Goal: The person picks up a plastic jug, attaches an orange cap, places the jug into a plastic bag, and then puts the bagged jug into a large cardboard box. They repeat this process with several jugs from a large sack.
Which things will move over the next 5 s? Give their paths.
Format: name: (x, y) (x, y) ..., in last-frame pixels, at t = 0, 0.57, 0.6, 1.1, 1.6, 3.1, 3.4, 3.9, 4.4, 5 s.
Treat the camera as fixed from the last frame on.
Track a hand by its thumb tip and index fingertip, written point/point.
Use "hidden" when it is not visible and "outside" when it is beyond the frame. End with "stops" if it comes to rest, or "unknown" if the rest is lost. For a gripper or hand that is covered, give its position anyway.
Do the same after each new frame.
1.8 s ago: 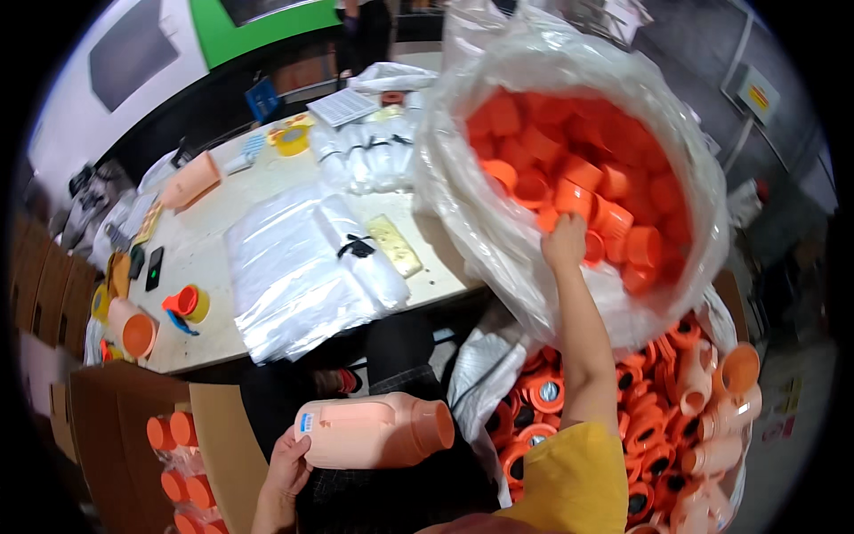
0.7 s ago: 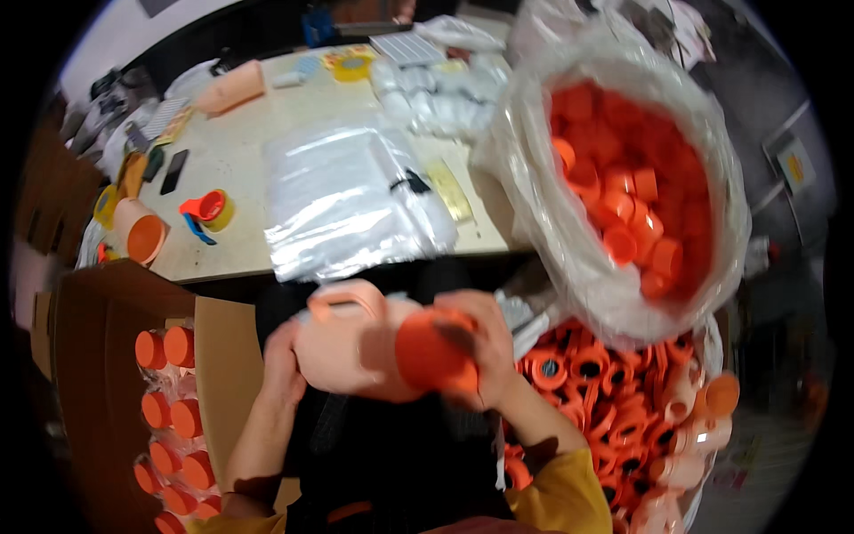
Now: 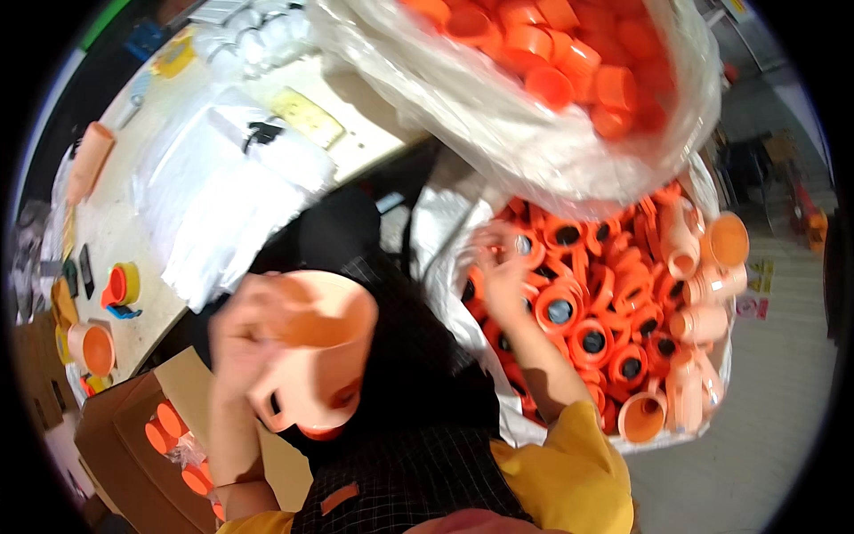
peach plastic jug: (314, 354) (334, 318) (337, 321) (356, 330) (348, 352) (355, 350) (348, 342) (350, 347) (350, 347) (170, 400)
orange cup-shaped cap: (322, 430) (331, 406) (332, 408) (331, 414) (318, 418) (299, 388) (301, 395) (307, 411) (307, 411) (272, 441)
orange ring base with black centre: (522, 247) (508, 276) (508, 278) (427, 244) (345, 311) (375, 304) (368, 291) (367, 296) (367, 296) (94, 388)
clear plastic bag: hidden hidden hidden hidden hidden (235, 191) (234, 191) (283, 237) (359, 239) (155, 402)
left hand: (290, 339)/(280, 332) (263, 355)/(274, 342) (259, 355)/(271, 343) (294, 367)/(293, 340) (298, 366)/(300, 335) (252, 201)/(252, 205) (226, 193)/(236, 200) (296, 224)/(313, 232) (307, 292)/(291, 271) (215, 466)/(208, 459)
right hand: (474, 251)/(482, 232) (533, 261)/(536, 241) (531, 261)/(527, 242) (449, 228)/(433, 229) (373, 364)/(351, 310) (328, 267)/(311, 271) (313, 257)/(306, 254) (330, 232)/(333, 229) (436, 226)/(435, 221) (285, 464)/(237, 441)

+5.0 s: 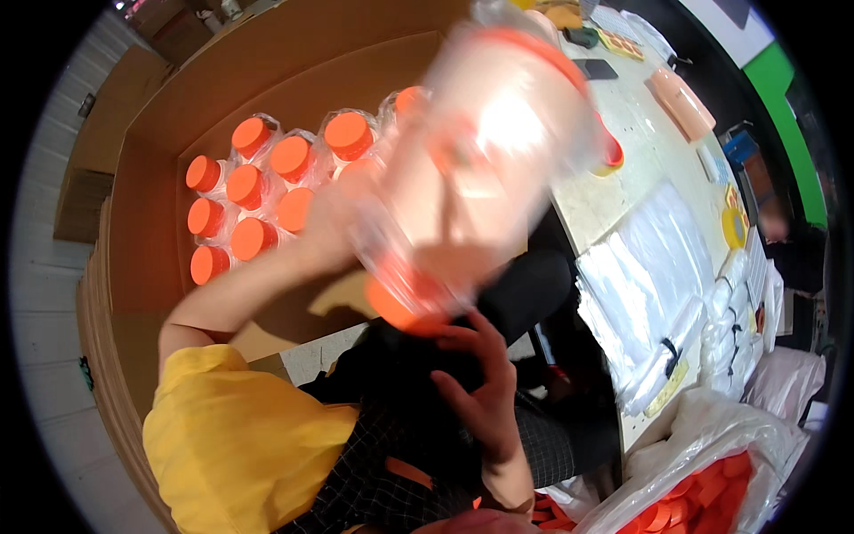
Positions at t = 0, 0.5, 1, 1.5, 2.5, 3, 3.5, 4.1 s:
peach plastic jug: (474, 167) (285, 127) stops
orange cup-shaped cap: (408, 300) (364, 117) hidden hidden (268, 113) hidden hidden hidden
clear plastic bag: (480, 147) (291, 113) (291, 113) (291, 113) (291, 113) hidden hidden hidden
left hand: (384, 212)/(385, 192) (271, 157)/(268, 162) (355, 118)/(362, 104) (344, 144)/(355, 131) (243, 138)/(258, 115) (534, 389)/(556, 400) (514, 387)/(530, 397) outside
right hand: (433, 376)/(465, 317) (485, 433)/(496, 417) (503, 400)/(511, 389) (488, 399)/(491, 395) (486, 389)/(486, 383) (514, 519)/(526, 522) outside outside

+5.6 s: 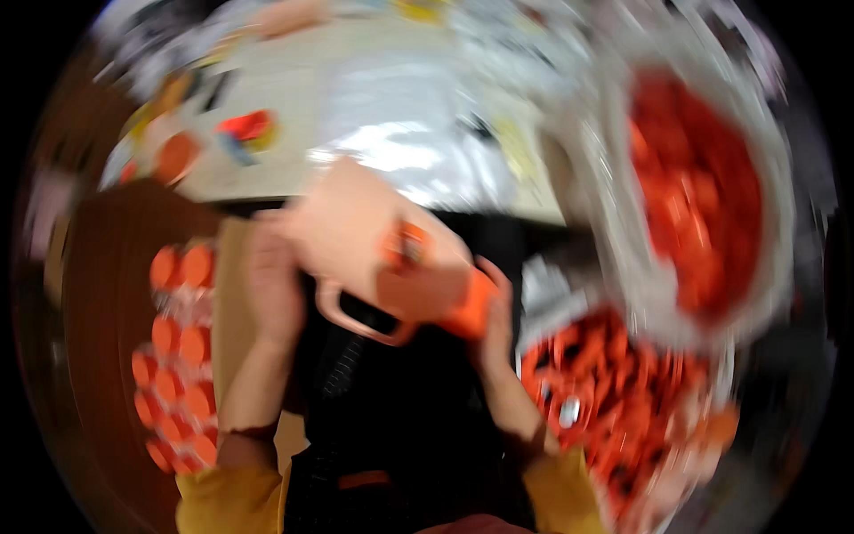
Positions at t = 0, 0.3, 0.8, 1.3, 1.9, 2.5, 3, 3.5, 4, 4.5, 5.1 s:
peach plastic jug: (376, 251) (419, 292) (456, 323) (447, 322) (430, 330) (429, 338) (435, 352) (443, 335) (447, 318) (436, 314) (429, 313)
orange cup-shaped cap: (467, 303) (404, 375) (367, 369) (380, 379) (376, 377) (373, 365) (370, 356) stops
orange ring base with black centre: hidden hidden (530, 425) (559, 396) (501, 312) (500, 320) (518, 340) (496, 318) (491, 292) (496, 293) (490, 287)
left hand: (281, 242)/(290, 231) (417, 310)/(375, 290) (413, 314)/(415, 289) (413, 320)/(418, 296) (409, 324)/(417, 302) (405, 350)/(407, 323) (417, 370)/(417, 338) (404, 344)/(405, 319) (409, 316)/(414, 301) (426, 177)/(419, 176) (418, 176)/(419, 182)
right hand: (495, 291)/(477, 264) (495, 342)/(495, 327) (526, 418)/(533, 406) (567, 387)/(568, 380) (492, 368)/(498, 311) (504, 368)/(498, 323) (520, 266)/(491, 288) (496, 262)/(476, 263) (498, 283)/(490, 240) (498, 290)/(481, 249) (473, 235)/(470, 243)

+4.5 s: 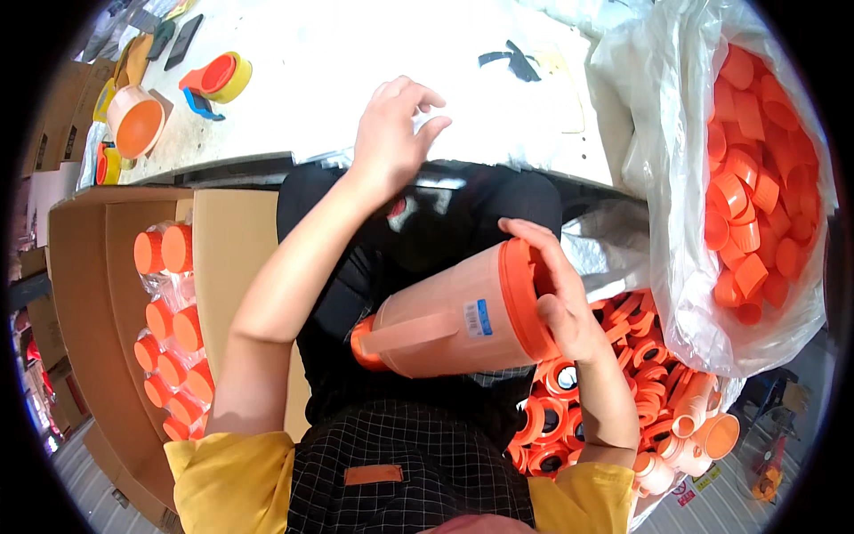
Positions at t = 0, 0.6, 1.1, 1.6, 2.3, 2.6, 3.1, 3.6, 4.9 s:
peach plastic jug: (447, 318) (439, 305) (440, 308) (441, 315) (441, 315) (375, 267) (131, 321) hidden hidden
orange cup-shaped cap: (367, 343) (364, 341) (365, 340) (366, 344) (366, 344) (374, 359) (108, 317) hidden hidden
orange ring base with black centre: (531, 299) (522, 282) (523, 285) (527, 288) (527, 288) (389, 177) hidden hidden hidden
clear plastic bag: (414, 87) (404, 82) (413, 76) (455, 125) (534, 216) (373, 237) (141, 316) hidden hidden
peach plastic jug: (577, 484) (577, 484) (577, 484) (577, 484) (577, 484) (577, 484) (577, 484) (577, 484) (447, 252)
left hand: (441, 112)/(431, 110) (431, 107)/(432, 114) (419, 108)/(410, 109) (503, 171)/(501, 182) (482, 259)/(472, 218) (355, 338)/(322, 299) (131, 335)/(136, 335) (155, 263)/(145, 261) (351, 247)/(372, 228)
right hand: (536, 304)/(515, 227) (506, 201)/(499, 210) (500, 206)/(496, 217) (520, 194)/(526, 204) (585, 283)/(588, 275) (413, 342)/(404, 305) (294, 388)/(251, 347) (461, 374)/(474, 349) (719, 232)/(738, 241)

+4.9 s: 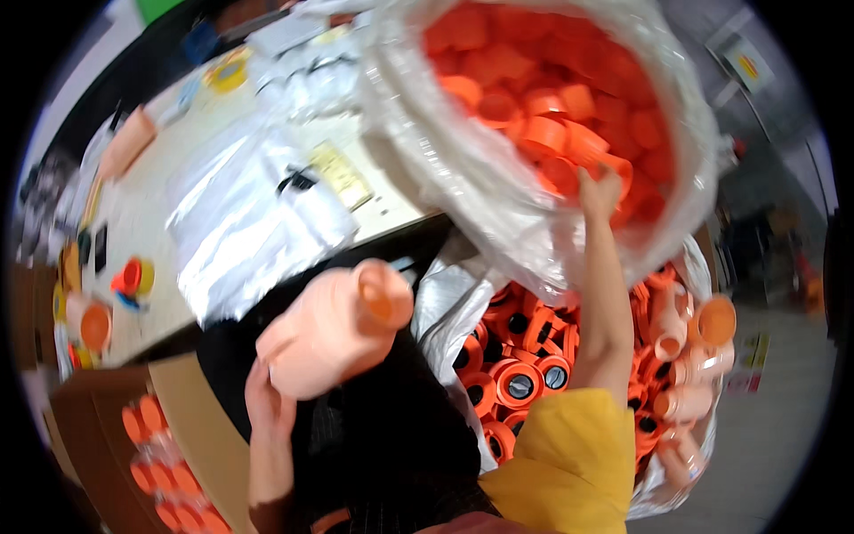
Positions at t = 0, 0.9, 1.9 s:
peach plastic jug: (334, 331) (265, 363) (351, 390)
orange cup-shaped cap: (610, 174) (355, 405) hidden
left hand: (261, 355)/(273, 337) (172, 337)/(186, 352) (303, 414)/(298, 384)
right hand: (575, 169)/(602, 161) (393, 381)/(387, 360) (366, 410)/(349, 355)

